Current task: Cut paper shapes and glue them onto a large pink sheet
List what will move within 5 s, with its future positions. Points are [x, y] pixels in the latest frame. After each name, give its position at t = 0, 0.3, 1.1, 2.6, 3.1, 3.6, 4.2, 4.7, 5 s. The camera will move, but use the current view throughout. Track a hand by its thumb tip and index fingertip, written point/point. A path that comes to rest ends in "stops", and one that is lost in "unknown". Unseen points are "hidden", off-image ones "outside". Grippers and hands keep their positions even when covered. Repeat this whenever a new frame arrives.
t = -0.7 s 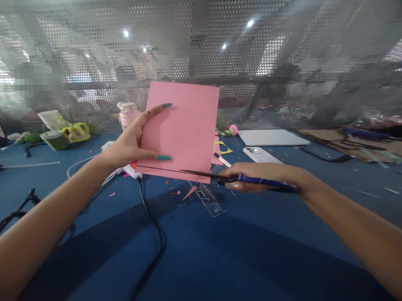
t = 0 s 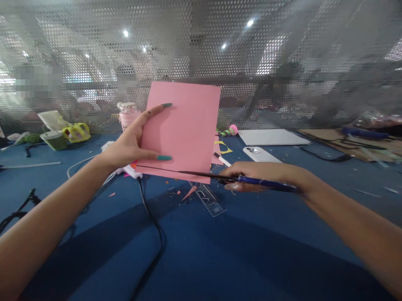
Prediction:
pink paper sheet: [180, 131] [180, 131] [183, 133] [181, 137] [186, 127] [185, 135] [188, 138] [187, 133] [187, 136]
left hand: [170, 160]/[171, 104] [170, 160]/[171, 104] [172, 160]/[174, 106] [167, 168]/[177, 134] [169, 168]/[180, 132] [168, 169]/[182, 133] [171, 173]/[186, 135] stops
right hand: [223, 189]/[235, 191] [223, 192]/[233, 190] [222, 195]/[233, 192] [227, 183]/[244, 184] [232, 180]/[245, 188] [231, 183]/[242, 191] [232, 186]/[232, 193] [221, 186]/[236, 189] [223, 187]/[237, 190]

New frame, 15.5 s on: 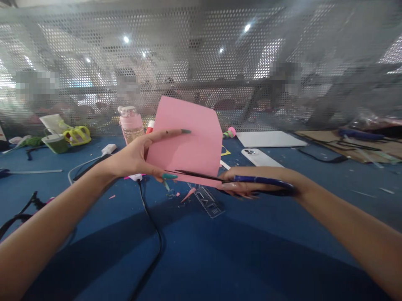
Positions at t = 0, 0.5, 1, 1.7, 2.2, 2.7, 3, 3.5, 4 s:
pink paper sheet: [187, 140] [186, 147] [186, 152] [191, 149] stops
blue-handled scissors: [235, 181] [235, 182] [241, 182] [233, 182] [226, 182] stops
right hand: [214, 190]/[236, 195] [221, 196]/[240, 198] [231, 192]/[252, 201] [227, 185]/[240, 198] [214, 191]/[225, 196] [214, 192]/[229, 196] [213, 190]/[229, 196] [214, 192]/[225, 194] [212, 193]/[219, 196]

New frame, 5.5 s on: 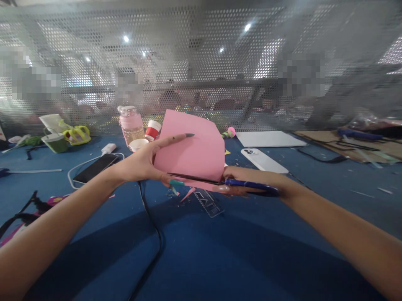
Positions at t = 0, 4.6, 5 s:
blue-handled scissors: [225, 183] [227, 179] [230, 174]
left hand: [175, 183]/[191, 135] [176, 177]/[186, 136] [177, 169]/[183, 143]
right hand: [212, 195]/[226, 195] [217, 194]/[226, 190] [221, 180]/[233, 186]

